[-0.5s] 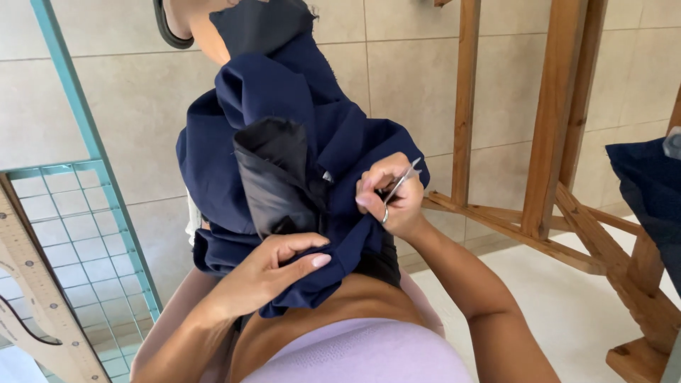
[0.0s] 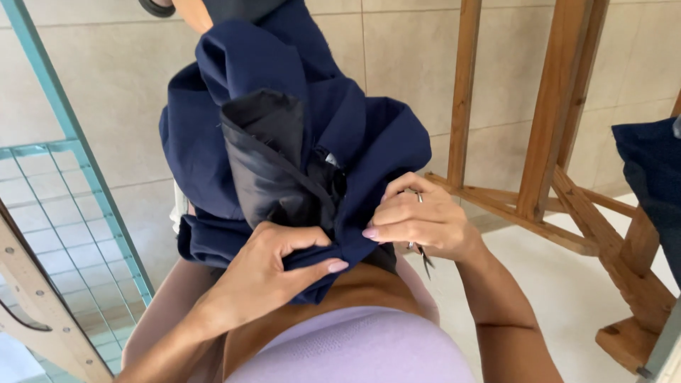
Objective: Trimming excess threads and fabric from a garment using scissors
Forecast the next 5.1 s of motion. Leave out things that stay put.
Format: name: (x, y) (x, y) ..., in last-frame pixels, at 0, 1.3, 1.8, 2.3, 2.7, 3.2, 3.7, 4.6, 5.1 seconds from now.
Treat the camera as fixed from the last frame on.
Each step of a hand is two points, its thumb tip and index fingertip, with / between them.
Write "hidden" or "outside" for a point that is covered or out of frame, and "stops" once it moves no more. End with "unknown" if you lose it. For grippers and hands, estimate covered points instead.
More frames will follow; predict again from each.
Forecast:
navy blue garment with dark lining: (287, 149) (299, 139) (296, 141) stops
small metal scissors: (419, 243) (392, 281) (396, 282) (396, 285) (392, 283) stops
left hand: (346, 262)/(325, 274) (346, 247)/(345, 262) (343, 246)/(352, 256) (344, 248)/(353, 258) (344, 251)/(357, 255) (342, 252)/(358, 259) (347, 251)/(358, 264) stops
right hand: (381, 234)/(366, 232) (372, 323)/(379, 268) (384, 326)/(356, 287) (378, 325)/(354, 284) (370, 320)/(357, 284) (370, 322)/(359, 289) (369, 321)/(364, 290) (376, 323)/(371, 293) (367, 319)/(368, 293)

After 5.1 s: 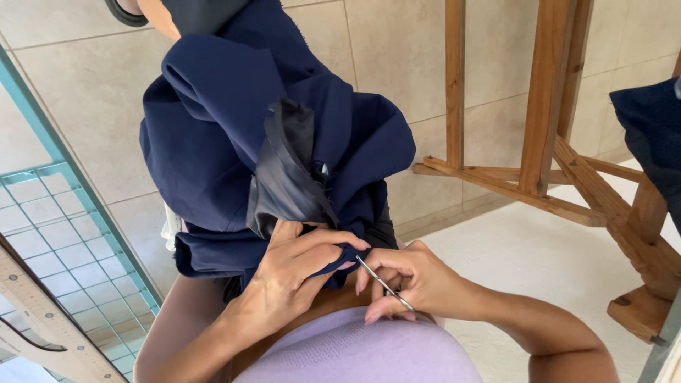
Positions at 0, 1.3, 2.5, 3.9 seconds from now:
small metal scissors: (386, 286) (389, 287) (386, 291) (417, 268)
left hand: (337, 256)/(353, 265) (340, 254)/(354, 265) (340, 257)/(359, 264) (337, 279)/(332, 268)
right hand: (364, 322)/(364, 295) (371, 327)/(380, 302) (380, 338)/(361, 309) (365, 272)/(357, 237)

